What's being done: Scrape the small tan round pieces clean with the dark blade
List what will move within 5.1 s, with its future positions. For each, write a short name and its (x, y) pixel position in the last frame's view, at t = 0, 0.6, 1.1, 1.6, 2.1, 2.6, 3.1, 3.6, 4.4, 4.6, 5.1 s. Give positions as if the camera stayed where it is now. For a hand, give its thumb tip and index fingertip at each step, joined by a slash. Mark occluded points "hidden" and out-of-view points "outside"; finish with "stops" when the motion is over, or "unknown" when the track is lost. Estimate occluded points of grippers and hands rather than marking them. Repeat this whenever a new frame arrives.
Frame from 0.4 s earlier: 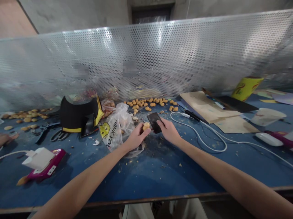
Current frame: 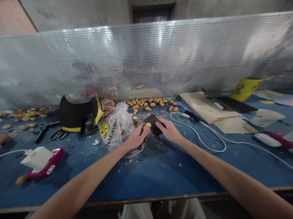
small tan round piece: (147, 126) (148, 127) (148, 130) (148, 132) (149, 133) (147, 128) (147, 129) (146, 128) (150, 129) (148, 130) (148, 131)
dark flat scraper sheet: (154, 124) (156, 131) (157, 135) (155, 136) (158, 134) (156, 131) stops
left hand: (149, 128)/(148, 131) (150, 129)/(149, 125) (151, 133)/(150, 129) (148, 136)/(150, 131) (149, 138)/(151, 130) (148, 131)/(149, 125) (148, 131)/(150, 130) (148, 128)/(148, 132) (148, 128)/(148, 129) (148, 132)/(149, 127) (146, 134)/(147, 129)
right hand: (156, 122)/(155, 125) (155, 128)/(151, 124) (155, 128)/(150, 127) (152, 134)/(148, 132) (154, 135)/(147, 130) (152, 135)/(148, 125) (151, 134)/(153, 131) (152, 135)/(151, 130) (153, 127)/(153, 129) (153, 127)/(151, 127) (152, 130)/(150, 127)

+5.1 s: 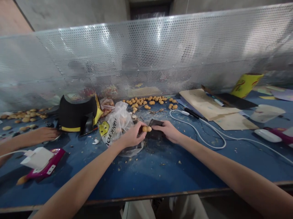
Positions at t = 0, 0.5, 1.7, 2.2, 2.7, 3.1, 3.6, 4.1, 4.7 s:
small tan round piece: (147, 129) (147, 128) (145, 124) (145, 125) (143, 127) (143, 126) (143, 125) (142, 124) (145, 128)
dark flat scraper sheet: (156, 129) (154, 129) (155, 122) (152, 126) (148, 126) (146, 128) (147, 127) stops
left hand: (145, 132)/(146, 127) (147, 131)/(146, 128) (149, 128)/(147, 120) (148, 128)/(147, 120) (149, 132)/(146, 121) (146, 130)/(144, 122) (147, 130)/(145, 122) stops
right hand: (151, 128)/(150, 126) (152, 127)/(149, 124) (155, 120)/(154, 124) (154, 123)/(148, 119) (153, 127)/(146, 121) (152, 129)/(145, 122) (153, 129)/(145, 122) stops

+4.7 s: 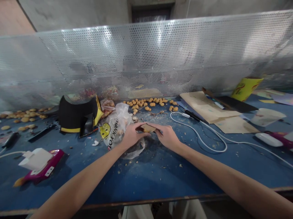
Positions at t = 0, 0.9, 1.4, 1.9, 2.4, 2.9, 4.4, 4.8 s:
dark flat scraper sheet: (150, 128) (152, 127) (154, 127) (154, 126) (154, 124) (155, 122) (151, 120) (152, 121)
left hand: (150, 134)/(148, 123) (148, 130)/(148, 122) (148, 130)/(147, 126) (148, 130)/(148, 127) (149, 130)/(147, 127) (149, 130)/(147, 127) (149, 131)/(148, 127) (147, 129)/(146, 126)
right hand: (156, 129)/(147, 123) (157, 126)/(150, 122) (155, 124)/(149, 121) (155, 123)/(150, 120) (156, 122)/(153, 125) (156, 122)/(156, 115) (155, 125)/(156, 113) (155, 125)/(157, 112)

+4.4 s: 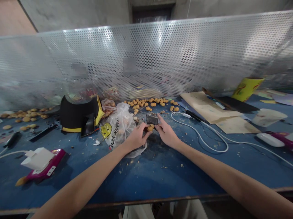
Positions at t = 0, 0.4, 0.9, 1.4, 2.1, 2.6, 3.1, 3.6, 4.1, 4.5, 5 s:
small tan round piece: (150, 128) (148, 125) (150, 126) (149, 126) (146, 123) (147, 125) (150, 125) (149, 125) (151, 128) (147, 124) (148, 124)
right hand: (156, 125)/(157, 113) (157, 125)/(158, 112) (157, 125)/(158, 111) (157, 126)/(159, 110) (157, 125)/(159, 111) (157, 125)/(159, 110) (157, 124)/(160, 110) (157, 124)/(159, 112) (156, 123)/(156, 114) (155, 125)/(152, 123) (155, 125)/(151, 122)

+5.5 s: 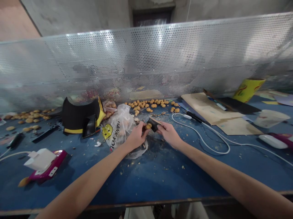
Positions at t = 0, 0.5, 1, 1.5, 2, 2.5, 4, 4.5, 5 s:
dark flat scraper sheet: (153, 123) (153, 123) (154, 123) (155, 122) (154, 120) (152, 121) (149, 124) (148, 125) (157, 120)
left hand: (149, 131)/(149, 127) (149, 130)/(148, 127) (148, 129)/(148, 126) (145, 128)/(144, 122) (147, 129)/(147, 124) (148, 126)/(148, 123) (148, 126)/(147, 131) (146, 124)/(148, 127) (149, 132)/(149, 124)
right hand: (156, 126)/(151, 122) (156, 126)/(151, 123) (156, 126)/(154, 127) (156, 123)/(155, 123) (154, 121)/(152, 120) (153, 124)/(151, 119) (151, 124)/(147, 123) (152, 125)/(149, 125) (154, 131)/(152, 129)

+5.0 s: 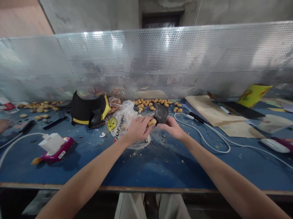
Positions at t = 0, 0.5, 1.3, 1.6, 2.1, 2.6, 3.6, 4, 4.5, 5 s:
small tan round piece: (152, 122) (149, 123) (151, 125) (150, 126) (151, 128) (146, 120) (153, 125) (153, 127) (151, 123) (151, 123)
dark flat scraper sheet: (161, 114) (168, 112) (157, 119) (157, 118) (158, 121) (156, 115) (160, 121) (161, 125) (166, 123) (162, 124)
left hand: (153, 125)/(153, 119) (151, 127)/(152, 122) (153, 129)/(156, 117) (152, 128)/(157, 121) (153, 130)/(157, 124) (150, 123)/(150, 113) (154, 128)/(154, 124) (157, 130)/(155, 124) (153, 126)/(152, 121) (153, 125)/(151, 123)
right hand: (157, 124)/(155, 123) (164, 124)/(164, 112) (158, 129)/(161, 124) (159, 126)/(162, 121) (157, 128)/(157, 124) (159, 121)/(157, 120) (155, 127)/(159, 125) (159, 121)/(158, 123) (160, 122)/(160, 113) (158, 121)/(154, 119)

